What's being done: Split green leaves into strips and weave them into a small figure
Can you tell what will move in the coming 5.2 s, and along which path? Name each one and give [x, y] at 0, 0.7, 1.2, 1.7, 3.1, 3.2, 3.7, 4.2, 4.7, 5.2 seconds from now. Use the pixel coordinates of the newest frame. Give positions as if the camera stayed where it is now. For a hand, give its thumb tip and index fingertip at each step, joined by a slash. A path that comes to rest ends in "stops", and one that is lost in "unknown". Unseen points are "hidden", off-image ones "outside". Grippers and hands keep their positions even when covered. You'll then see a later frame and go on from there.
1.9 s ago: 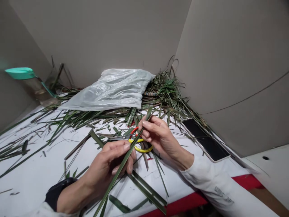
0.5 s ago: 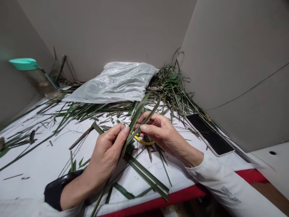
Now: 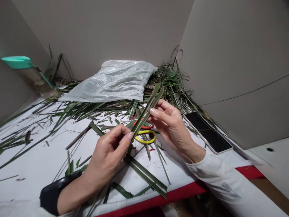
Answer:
long green leaf strip: [135, 129] [129, 132] [123, 131] [114, 120] [96, 112] [101, 114] [115, 122] [122, 122] [133, 120] [147, 117]
narrow green leaf strip: [141, 125] [133, 132] [136, 129] [137, 125] [171, 99] [173, 97] [163, 120] [171, 128] stops
left hand: [133, 132]/[130, 144] [129, 131]/[127, 144] [124, 127]/[122, 141] [118, 118]/[115, 129] [100, 106]/[100, 117] [104, 109]/[105, 119] [114, 121]/[112, 137] [121, 122]/[123, 134] [130, 127]/[126, 144] [136, 134]/[126, 153]
right hand: [149, 110]/[150, 105] [128, 132]/[132, 124] [129, 132]/[135, 126] [137, 122]/[138, 122] unknown

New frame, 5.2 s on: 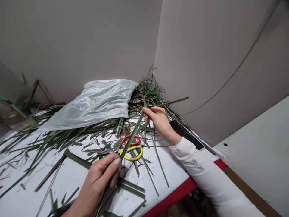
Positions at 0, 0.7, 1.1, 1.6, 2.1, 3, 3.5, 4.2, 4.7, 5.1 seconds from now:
long green leaf strip: [131, 138] [139, 136] [143, 139] [133, 135] [134, 134] [125, 151] [123, 160] [124, 156] [121, 151] [120, 148]
left hand: [122, 157]/[115, 178] [122, 166]/[115, 184] [126, 174]/[116, 194] [124, 159]/[116, 178] [125, 162]/[119, 179] [125, 158]/[130, 152] [123, 157]/[127, 163] [125, 160]/[130, 166] [119, 155]/[118, 171] [117, 157]/[116, 173]
right hand: [141, 108]/[141, 114] [153, 99]/[157, 108] [157, 97]/[159, 105] [155, 98]/[139, 106] [136, 115]/[131, 114] [130, 136]/[116, 137] [131, 138]/[117, 140] [129, 135]/[119, 136] [127, 131]/[121, 131] [128, 132]/[123, 129]

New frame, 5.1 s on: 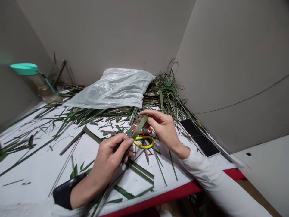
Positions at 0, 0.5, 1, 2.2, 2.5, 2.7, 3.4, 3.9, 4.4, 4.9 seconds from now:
long green leaf strip: [137, 132] [138, 134] [137, 132] [137, 131] [137, 131] [136, 129] [140, 130] [142, 133] [137, 135] [134, 138]
left hand: [134, 139]/[132, 153] [136, 140]/[133, 154] [135, 140]/[133, 152] [133, 142]/[135, 145] [132, 140]/[131, 141] [132, 139]/[132, 138] [138, 140]/[134, 147] [137, 141]/[135, 150] [137, 139]/[136, 143] [135, 139]/[133, 145]
right hand: [146, 119]/[141, 115] [145, 116]/[141, 115] [147, 116]/[142, 116] [137, 122]/[133, 126] [140, 122]/[133, 127] [134, 129]/[130, 129] [146, 115]/[145, 114] [151, 110]/[149, 116] [135, 124]/[141, 133] [132, 131]/[137, 137]

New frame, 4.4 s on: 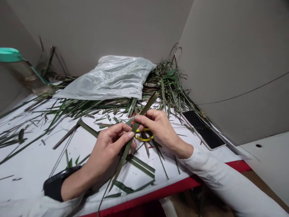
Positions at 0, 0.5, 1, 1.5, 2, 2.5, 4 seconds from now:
long green leaf strip: [135, 127] [132, 130] [136, 130] [137, 125] [133, 127] [134, 128] [140, 122]
left hand: [136, 131]/[134, 136] [133, 131]/[131, 138] [137, 136]/[136, 134] [134, 132]/[134, 135] [128, 131]/[130, 139] [131, 134]/[133, 143] [136, 133]/[129, 145]
right hand: [133, 115]/[140, 124] [129, 122]/[135, 129] [134, 117]/[139, 124] [134, 117]/[138, 123] [131, 119]/[138, 127] [132, 119]/[138, 125] [144, 105]/[148, 109]

